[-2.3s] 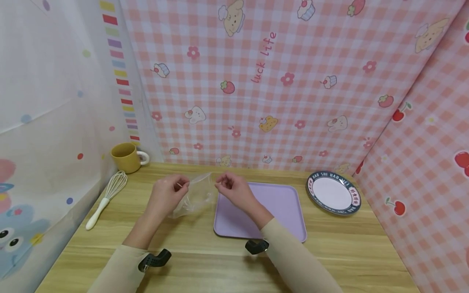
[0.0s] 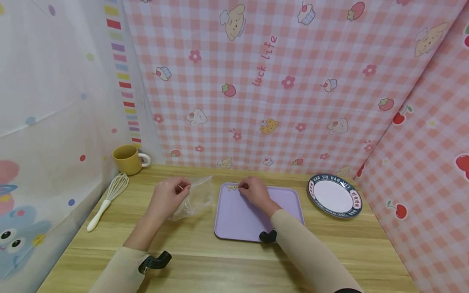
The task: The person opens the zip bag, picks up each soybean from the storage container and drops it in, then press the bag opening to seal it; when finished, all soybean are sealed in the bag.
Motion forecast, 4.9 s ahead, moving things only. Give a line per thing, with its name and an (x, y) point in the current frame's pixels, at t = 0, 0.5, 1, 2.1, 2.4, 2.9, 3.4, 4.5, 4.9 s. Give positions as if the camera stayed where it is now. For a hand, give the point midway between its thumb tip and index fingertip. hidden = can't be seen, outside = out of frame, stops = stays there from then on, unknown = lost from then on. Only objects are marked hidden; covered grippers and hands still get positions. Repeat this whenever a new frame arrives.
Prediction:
soybean: hidden (234, 186) (221, 189) hidden hidden hidden hidden hidden hidden
right hand: (238, 187) (233, 183) (221, 187) (205, 190) (223, 185) (234, 185) (233, 189) stops

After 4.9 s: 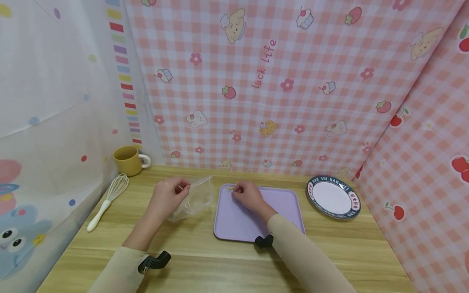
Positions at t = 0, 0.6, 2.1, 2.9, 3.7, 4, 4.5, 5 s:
soybean: (232, 192) (219, 189) hidden hidden hidden hidden hidden hidden
right hand: (232, 191) (219, 188) (205, 190) (233, 182) (235, 188) stops

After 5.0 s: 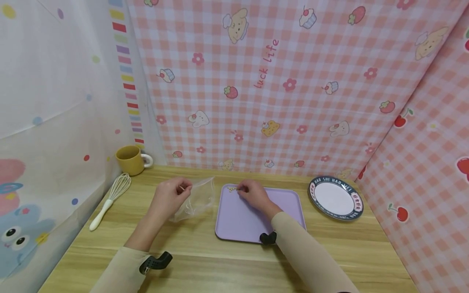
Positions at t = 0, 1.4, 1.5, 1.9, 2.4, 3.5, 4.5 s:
soybean: hidden (220, 194) (218, 194) (205, 197) (202, 196) hidden hidden
right hand: (236, 189) (221, 192) (218, 192) (206, 196) (202, 194) (222, 186) (240, 186)

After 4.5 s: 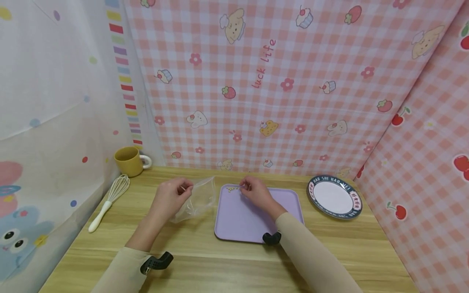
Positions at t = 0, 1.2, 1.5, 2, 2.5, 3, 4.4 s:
soybean: hidden hidden hidden (232, 191) (216, 193) (204, 194) hidden
right hand: (239, 186) (238, 188) (239, 190) (232, 189) (216, 191) (205, 192) (230, 184)

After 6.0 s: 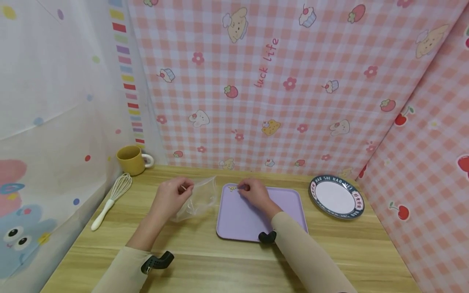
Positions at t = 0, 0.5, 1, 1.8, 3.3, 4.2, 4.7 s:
soybean: hidden hidden (238, 191) (213, 192) hidden hidden hidden
right hand: (237, 188) (236, 189) (237, 189) (214, 190) (231, 182) (230, 190) (230, 190)

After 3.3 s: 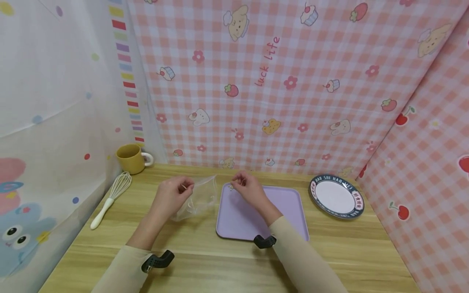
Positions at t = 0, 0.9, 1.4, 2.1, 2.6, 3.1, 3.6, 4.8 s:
soybean: hidden hidden hidden hidden (222, 194) (205, 199) (201, 194) hidden
right hand: (231, 181) (230, 189) (230, 189) (229, 190) (222, 192) (207, 196) (203, 192) (239, 184)

